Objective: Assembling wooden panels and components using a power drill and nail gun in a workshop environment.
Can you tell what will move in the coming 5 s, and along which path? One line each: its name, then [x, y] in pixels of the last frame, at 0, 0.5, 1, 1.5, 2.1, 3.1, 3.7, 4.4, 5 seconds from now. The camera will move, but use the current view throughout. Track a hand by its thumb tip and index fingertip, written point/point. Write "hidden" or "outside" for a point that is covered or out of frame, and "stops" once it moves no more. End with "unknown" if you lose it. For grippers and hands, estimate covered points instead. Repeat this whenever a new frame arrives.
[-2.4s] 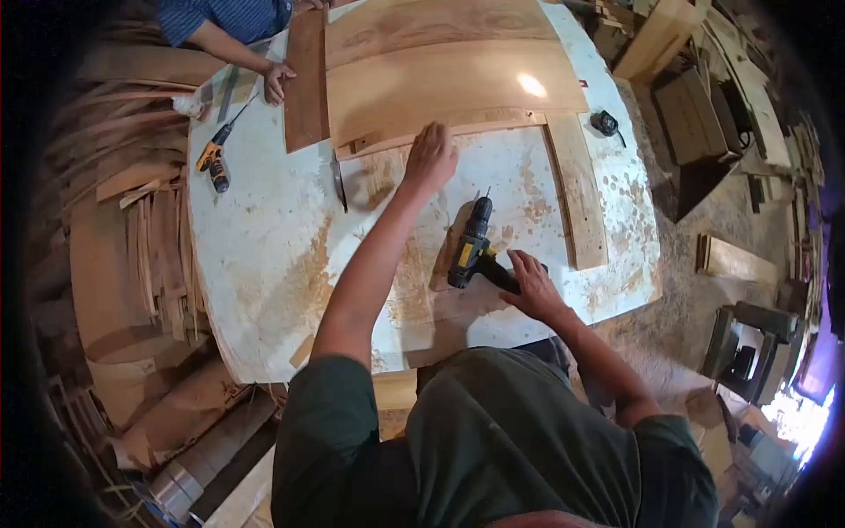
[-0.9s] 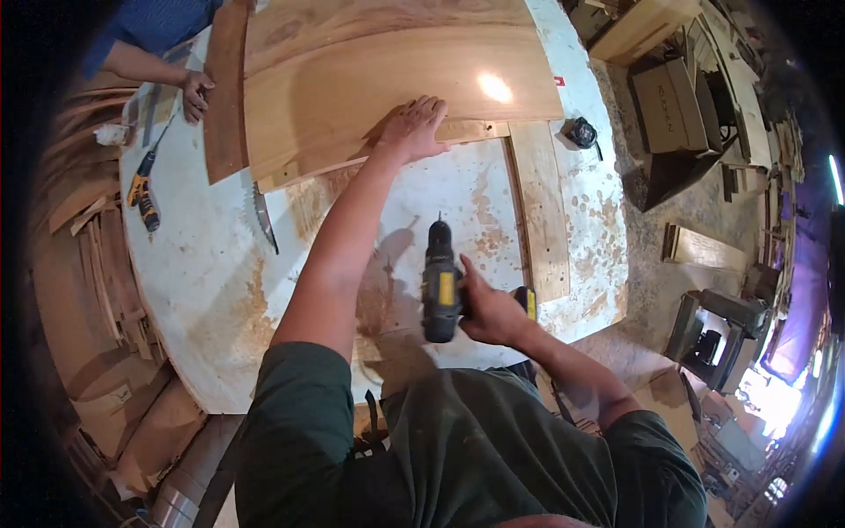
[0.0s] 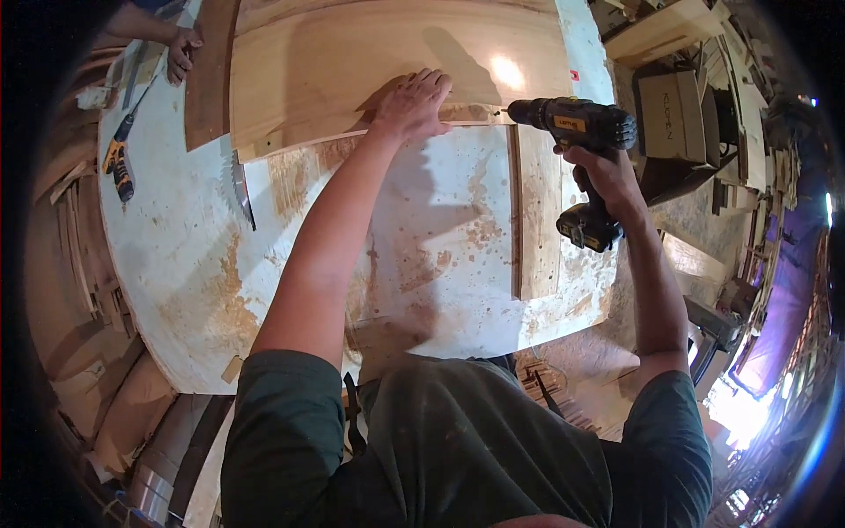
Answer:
black and yellow cordless drill: [578, 125] [573, 124] [572, 120] [564, 105] [563, 104] [573, 144] [470, 270] [452, 273] [452, 269]
left hand: [445, 125]/[443, 87] [447, 122]/[444, 88] [447, 123]/[447, 86] [447, 123]/[445, 87] [447, 119]/[447, 86] [450, 114]/[447, 82] [377, 122]/[383, 105] [389, 124]/[388, 100] [422, 132]/[418, 107]
right hand: [569, 154]/[562, 138] [566, 150]/[561, 138] [565, 144]/[563, 136] [563, 137]/[562, 129] [562, 137]/[559, 130] [570, 177]/[566, 167] [482, 296]/[494, 248] [465, 300]/[483, 252] [464, 291]/[485, 250]

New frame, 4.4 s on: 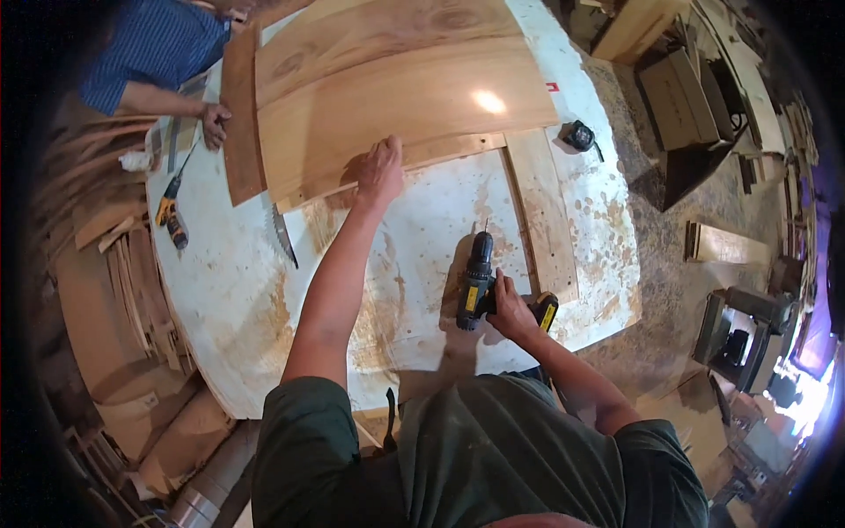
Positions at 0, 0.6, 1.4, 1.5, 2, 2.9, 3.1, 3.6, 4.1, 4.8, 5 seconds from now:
black and yellow cordless drill: [475, 290] [479, 289] [533, 249] [558, 219] [558, 329] [615, 303] [589, 312] [470, 307] [461, 309] stops
wide wooden panel assembly: [389, 77] [389, 77] [389, 77] [389, 77] [389, 77] [389, 77] [389, 77] [395, 59] [393, 70] [391, 98] [408, 178]
left hand: [398, 166]/[393, 145] [426, 167]/[415, 147] [392, 214]/[384, 212] [399, 254]/[371, 255] outside [411, 292]/[396, 281] [336, 204]/[323, 222] [260, 109]/[241, 110] [258, 108]/[238, 122] [245, 119]/[242, 127] [275, 239]/[266, 250]
right hand: [492, 315]/[502, 268] [490, 307]/[503, 266] [534, 273]/[526, 244] [549, 244]/[551, 213] [549, 350]/[549, 328] [591, 304]/[589, 277] [574, 320]/[574, 295] [493, 341]/[490, 297] [529, 68]/[543, 86] [617, 110]/[620, 131] [646, 185]/[642, 195]

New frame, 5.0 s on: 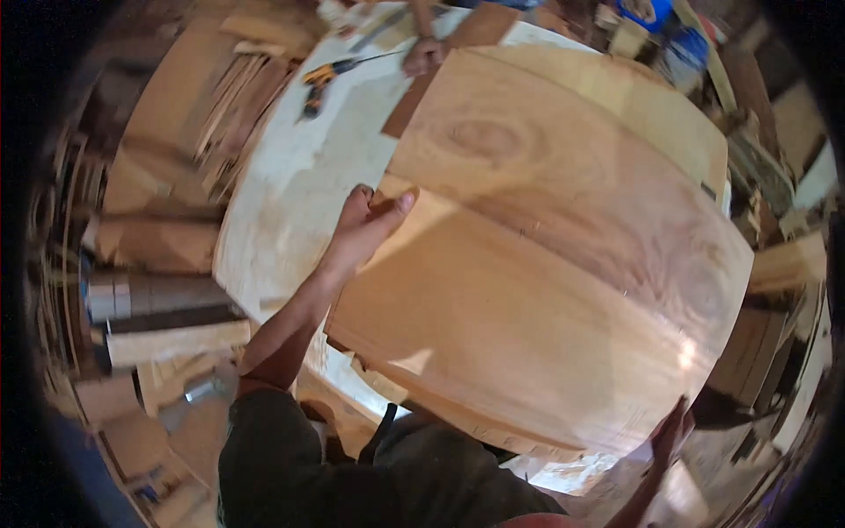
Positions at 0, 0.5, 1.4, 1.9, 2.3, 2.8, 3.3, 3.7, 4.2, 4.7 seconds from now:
black and yellow cordless drill: [491, 383] [491, 383] [491, 383] [491, 383] [498, 381] [515, 373] [561, 321] [578, 359] stops
wide wooden panel assembly: [541, 251] [371, 350] [347, 364] [346, 360] [374, 344] [374, 344] [388, 334] [373, 326] [350, 363] [350, 363]
left hand: [412, 200]/[391, 198] [262, 375]/[269, 374] [254, 389]/[256, 391] [254, 376]/[258, 369] [263, 361]/[270, 363] [260, 360]/[268, 360] [267, 366]/[282, 365] [262, 376]/[256, 375] [492, 486]/[484, 482] [601, 446]/[598, 438]
right hand: [683, 403]/[674, 407] [599, 319]/[603, 337] [470, 387]/[490, 396] [455, 407]/[464, 405] [489, 425]/[521, 394] [544, 412]/[553, 366] [582, 360]/[604, 304] [564, 410]/[589, 379] [585, 526]/[594, 510] unknown

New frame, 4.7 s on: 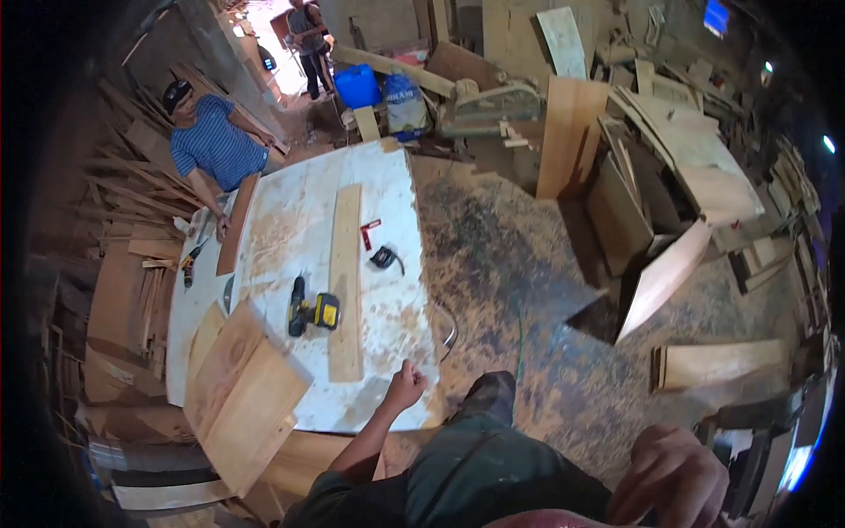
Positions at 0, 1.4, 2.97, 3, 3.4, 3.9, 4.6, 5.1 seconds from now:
teal pneumatic nail gun: hidden hidden [271, 42] [272, 43] [271, 54] [269, 70] [306, 70] [417, 60]
left hand: [425, 377]/[412, 371] [402, 100]/[400, 103] [272, 174]/[272, 182] [271, 173]/[272, 181] [342, 150]/[348, 155] [327, 125]/[334, 128] [421, 84]/[426, 85] [416, 51]/[419, 41]
right hand: outside [434, 59]/[427, 56] [276, 42]/[269, 41] [274, 42]/[267, 42] [231, 94]/[226, 96] [274, 68]/[265, 73] [303, 62]/[292, 72] [409, 58]/[417, 69]

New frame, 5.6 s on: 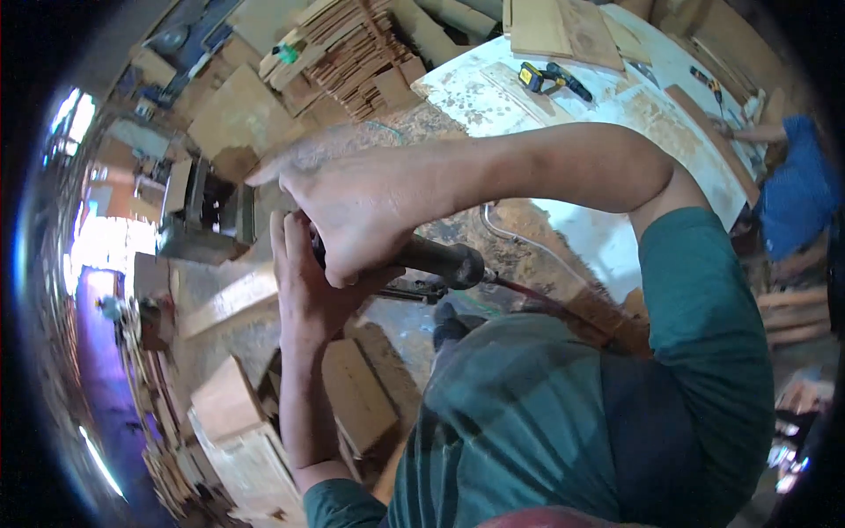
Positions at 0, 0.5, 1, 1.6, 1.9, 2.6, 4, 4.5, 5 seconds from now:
wide wooden panel assembly: [565, 29] [565, 29] [565, 29] [565, 29] [569, 42] [560, 50] [566, 57] [565, 45] [569, 48]
teal pneumatic nail gun: [376, 257] [295, 111] [453, 30] outside outside [521, 21] outside outside outside
left hand: [391, 272]/[326, 208] [305, 163]/[296, 114] [424, 57]/[440, 27] [510, 22]/[509, 25] [515, 19]/[524, 31] [533, 31]/[532, 35] [535, 38]/[530, 47] [523, 21]/[524, 26] [523, 22]/[524, 26]
right hand: [354, 265]/[320, 197] [314, 168]/[324, 128] [459, 73]/[472, 62] [514, 18]/[522, 11] [494, 8]/[503, 1] [532, 48]/[537, 47] outside outside outside/[525, 3]

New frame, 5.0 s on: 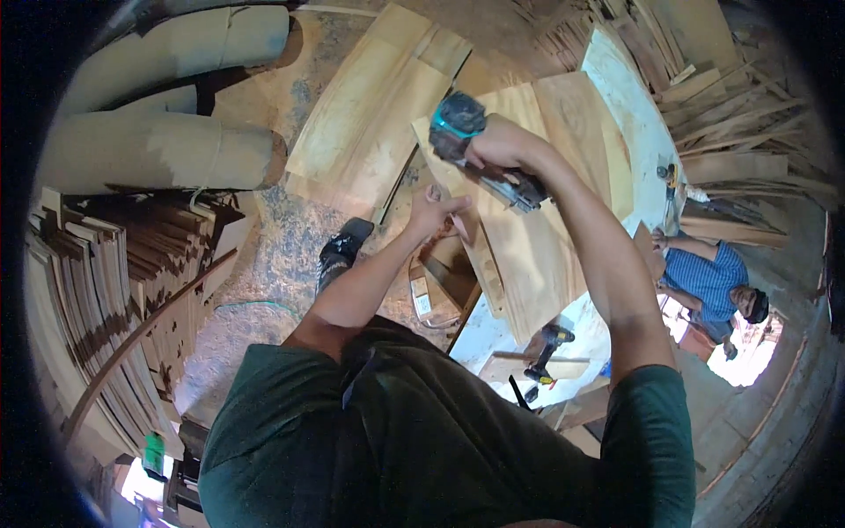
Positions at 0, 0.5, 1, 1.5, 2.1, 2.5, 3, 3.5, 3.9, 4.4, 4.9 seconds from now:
black and yellow cordless drill: [554, 338] [554, 338] [554, 338] [554, 338] [554, 338] [554, 338] [554, 338] [554, 338] [555, 329] [546, 361] [469, 388]
teal pneumatic nail gun: [465, 139] [626, 305] [661, 318] [655, 268] [649, 264] [646, 291] [608, 317] [609, 321] stops
left hand: [469, 196]/[461, 189] [422, 182]/[410, 198] [568, 215]/[569, 206] [564, 217]/[565, 203] [563, 217]/[566, 203] [564, 217]/[564, 205] [564, 216]/[566, 204] [569, 224]/[569, 213] [568, 208]/[568, 204] [394, 66]/[379, 54] [420, 87]/[411, 76]
right hand: [481, 160]/[487, 161] [607, 319]/[614, 309] [648, 312]/[643, 314] [639, 266]/[639, 268] [633, 264]/[633, 266] [633, 290]/[630, 292] [595, 324]/[602, 316] [589, 330]/[607, 326] [513, 333]/[542, 337] [517, 354]/[528, 357] [430, 388]/[458, 396]

